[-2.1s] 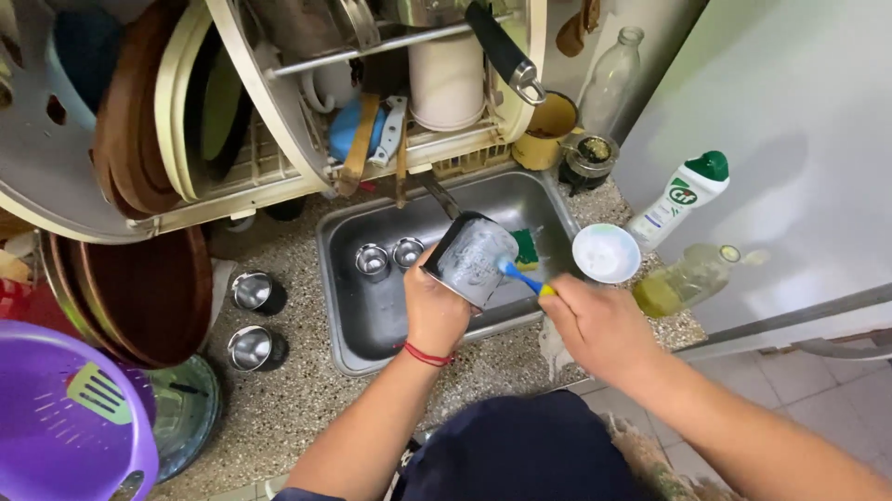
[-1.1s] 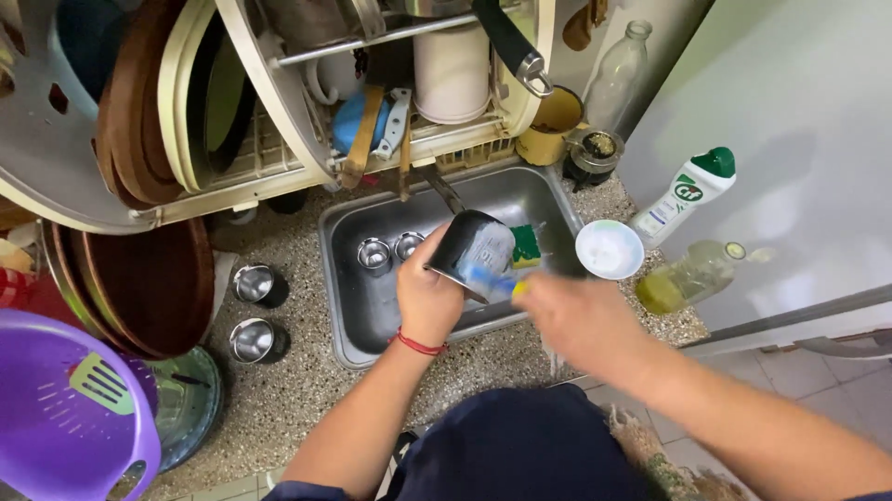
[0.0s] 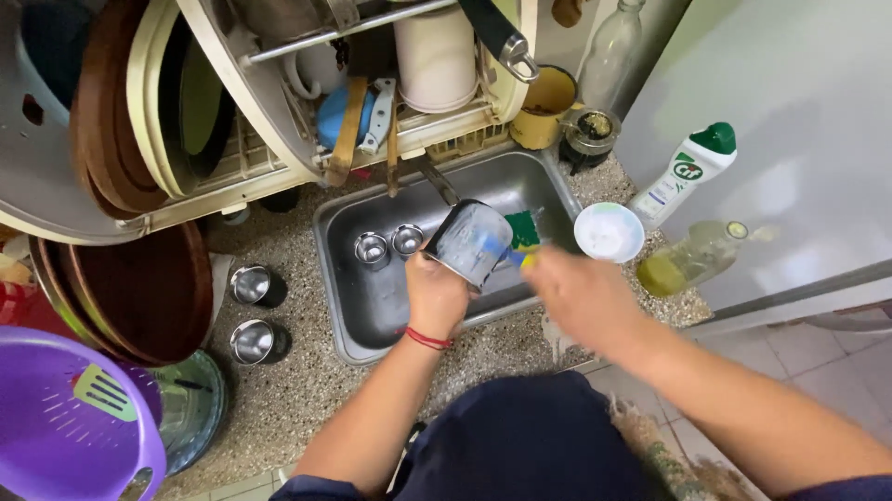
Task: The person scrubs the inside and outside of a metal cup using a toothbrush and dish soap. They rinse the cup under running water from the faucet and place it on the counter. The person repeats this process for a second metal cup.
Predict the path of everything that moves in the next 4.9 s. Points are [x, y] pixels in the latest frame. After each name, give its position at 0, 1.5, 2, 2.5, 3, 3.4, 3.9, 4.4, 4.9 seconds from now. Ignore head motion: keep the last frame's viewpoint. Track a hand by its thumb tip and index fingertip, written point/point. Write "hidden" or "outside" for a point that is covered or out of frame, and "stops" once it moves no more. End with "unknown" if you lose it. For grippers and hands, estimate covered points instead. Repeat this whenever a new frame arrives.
blue and yellow toothbrush: [516, 257] [518, 271] [535, 247] [537, 263] [549, 244] [525, 275] [522, 265] [527, 237] [545, 251]
left hand: [475, 246]/[471, 250] [477, 248]/[471, 252] [482, 249]/[477, 250] [491, 247]/[480, 254] [492, 237]/[479, 226] [475, 233]/[473, 239] [473, 233]/[469, 212] [462, 233]/[465, 208] [489, 241]/[486, 231]
right hand: [528, 267]/[537, 285] [527, 282]/[542, 298] [545, 255]/[548, 267] [552, 272]/[559, 294] [556, 259]/[562, 275] [532, 291]/[545, 305] [534, 277]/[546, 288] [538, 253]/[557, 266] [553, 265]/[577, 275]

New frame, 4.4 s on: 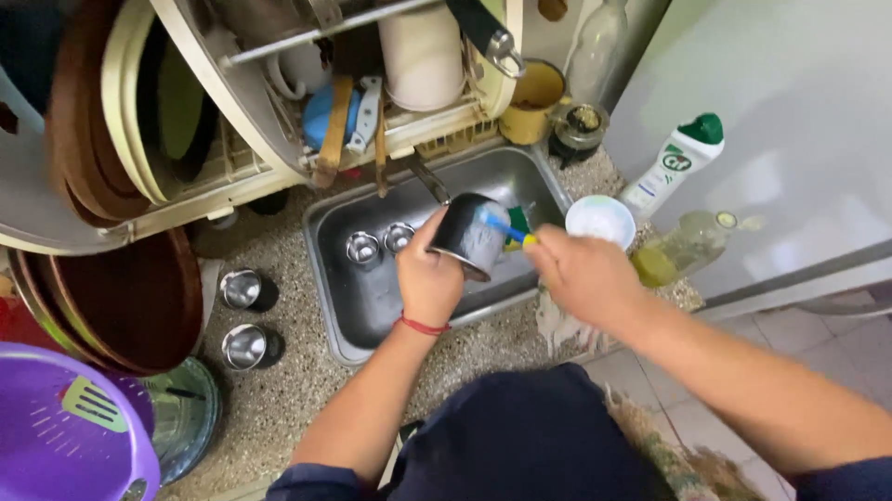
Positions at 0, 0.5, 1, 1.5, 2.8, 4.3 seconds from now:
black metal cup with white logo: [470, 234] [473, 240] [477, 239] [473, 240] [455, 237] [453, 222]
blue and yellow toothbrush: [519, 234] [536, 247] [529, 236] [520, 248] [600, 274] [759, 312]
left hand: [453, 232]/[455, 207] [480, 240]/[477, 229] [475, 235]/[465, 212] [475, 240]/[461, 213] [449, 244]/[446, 244] [443, 231]/[442, 224]
right hand: [529, 249]/[549, 262] [545, 261]/[569, 270] [541, 248]/[558, 254] [531, 259]/[553, 272] [609, 287]/[613, 309] [732, 295]/[729, 284]

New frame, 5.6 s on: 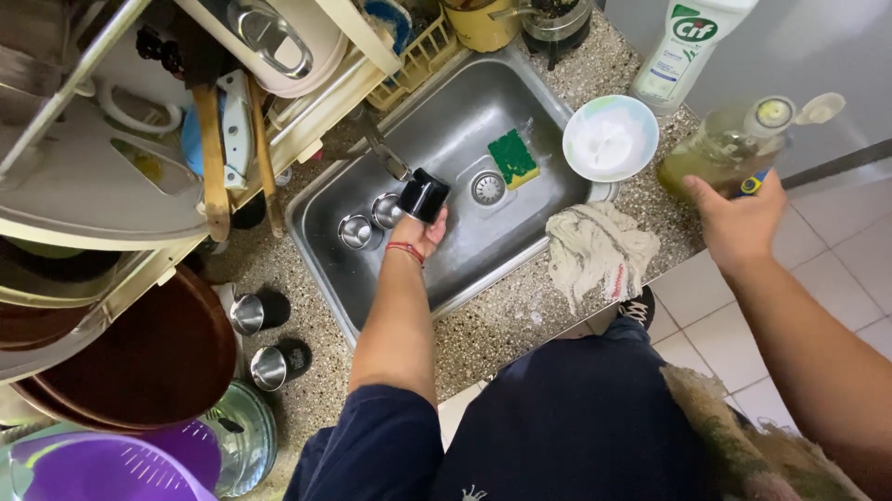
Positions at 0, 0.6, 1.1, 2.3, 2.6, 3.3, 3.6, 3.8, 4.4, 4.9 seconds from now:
black metal cup with white logo: [422, 196] [458, 224] [474, 233] [466, 260] [456, 258] [440, 259] [431, 247] [430, 242] [435, 234] [425, 229]
blue and yellow toothbrush: [758, 178] outside [455, 239] [755, 163] [788, 191] [468, 273] [453, 263] [447, 273] [473, 259] [436, 261]
clear bottle of yellow dish soap: [722, 153] [855, 98] [447, 257] [709, 144] [687, 157] stops
left hand: [433, 196]/[438, 201] [435, 230]/[441, 210] [452, 239]/[463, 212] [447, 264]/[448, 229] [438, 270]/[437, 234] [417, 273]/[416, 231] [407, 260]/[403, 222] [403, 252]/[398, 215] [415, 247]/[413, 216] [398, 235]/[393, 194]
right hand: [687, 176]/[730, 161] outside [526, 235]/[515, 239] [676, 167]/[717, 155] [726, 188]/[787, 159] [489, 286]/[472, 272] [480, 278]/[463, 276] [472, 287]/[460, 284] [485, 263]/[493, 270] [454, 274]/[460, 270]

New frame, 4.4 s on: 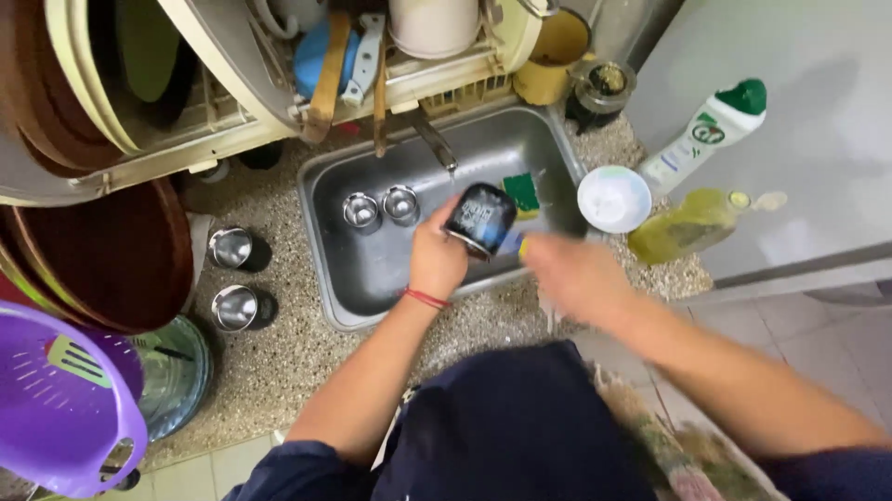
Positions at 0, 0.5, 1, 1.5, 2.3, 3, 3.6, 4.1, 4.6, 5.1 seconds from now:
black metal cup with white logo: [481, 218] [479, 210] [476, 207] [473, 207] [478, 207] [489, 214] [485, 209] [487, 210] [493, 220] [455, 186]
blue and yellow toothbrush: [517, 245] [493, 233] [523, 217] [524, 212] [522, 217] [506, 238] [518, 240] [526, 229] [519, 222] [570, 261]
left hand: [459, 224]/[467, 197] [451, 208]/[464, 171] [456, 205]/[462, 171] [453, 204]/[460, 172] [456, 202]/[464, 168] [458, 207]/[472, 177] [481, 205]/[479, 178] [484, 214]/[480, 189] [466, 218]/[479, 187] [449, 200]/[444, 173]
right hand: [531, 249]/[526, 261] [509, 248]/[509, 249] [534, 236]/[535, 226] [536, 227]/[540, 226] [543, 235]/[542, 236] [519, 251]/[521, 257] [529, 254]/[533, 252] [546, 241]/[543, 250] [540, 237]/[531, 241] [574, 273]/[576, 262]

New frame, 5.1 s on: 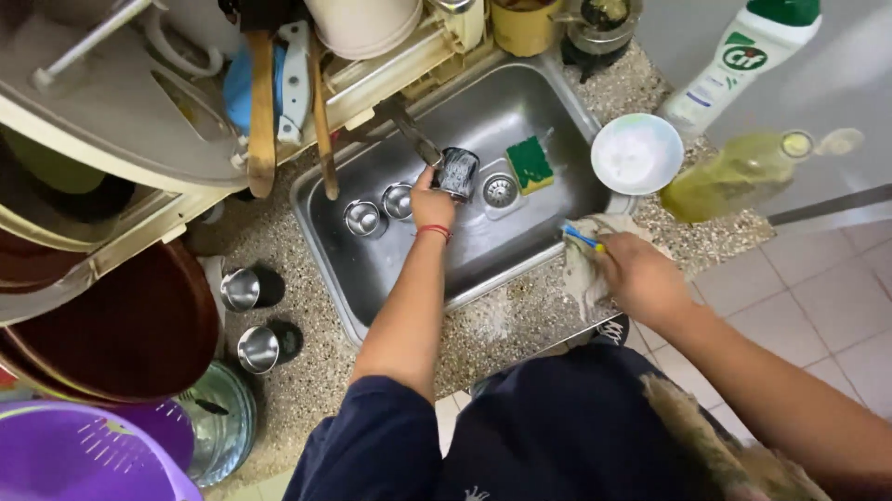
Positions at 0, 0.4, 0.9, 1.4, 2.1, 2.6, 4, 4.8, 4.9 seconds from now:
black metal cup with white logo: [454, 173] [450, 174] [452, 180] [441, 187] [455, 180] [452, 174] [462, 175] [449, 177] [447, 179]
blue and yellow toothbrush: [591, 242] [588, 228] [497, 169] [469, 193] [486, 167] [487, 178] [498, 168] [478, 159] [476, 160]
left hand: [451, 190]/[440, 160] [443, 184]/[437, 161] [456, 182]/[449, 162] [426, 183]/[430, 161] [469, 160]/[434, 151] [451, 158]/[406, 140] [459, 159]/[442, 154] [445, 180]/[427, 156] [457, 197]/[424, 157]
right hand: [596, 256]/[599, 242] [576, 239]/[573, 229] [479, 156]/[472, 151] [456, 153]/[451, 163] [465, 164]/[464, 159] [469, 158]/[454, 171] [477, 152]/[471, 165] [466, 152]/[455, 170] [468, 150]/[453, 167]

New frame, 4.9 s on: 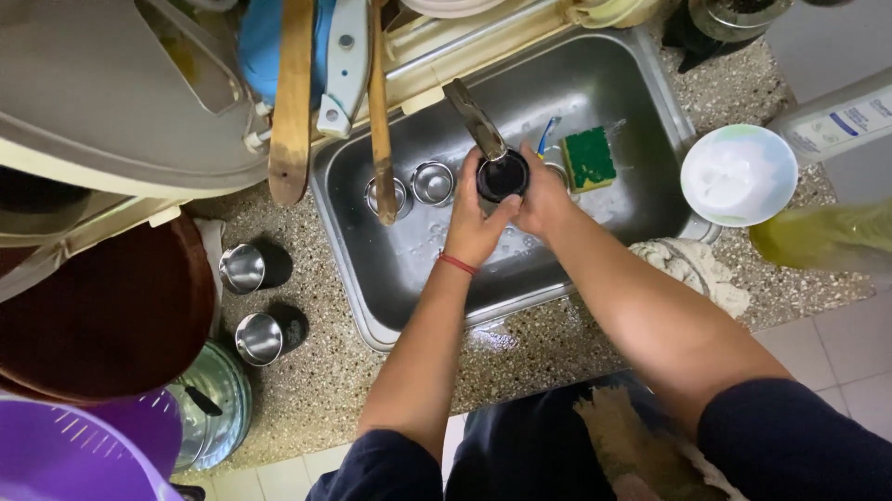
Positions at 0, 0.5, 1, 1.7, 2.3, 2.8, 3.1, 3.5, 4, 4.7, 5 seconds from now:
black metal cup with white logo: [502, 177] [501, 185] [490, 185] [503, 157] [492, 172] [507, 163] [499, 169] [539, 157] [503, 170] [492, 180] [491, 183]
blue and yellow toothbrush: [538, 156] [536, 162] [534, 182] [519, 200] [548, 162] [563, 175] [539, 186] [578, 175] [542, 170] [540, 171] [522, 194]
left hand: [514, 203]/[482, 149] [481, 185]/[486, 155] [458, 185]/[484, 172] [465, 180]/[475, 163] [459, 173]/[456, 149] [483, 174]/[475, 148] [473, 179]/[465, 153] [512, 142]/[514, 123] [498, 149]/[487, 136] [471, 166]/[468, 156] [465, 194]/[464, 186]
right hand: [530, 142]/[509, 161] [523, 145]/[496, 165] [503, 182]/[504, 179] [513, 183]/[514, 181] [524, 156]/[524, 154] [531, 168]/[529, 159] [521, 192]/[514, 182] [548, 184]/[547, 173] [515, 172]/[511, 163] [512, 172]/[508, 166] [500, 188]/[486, 180]

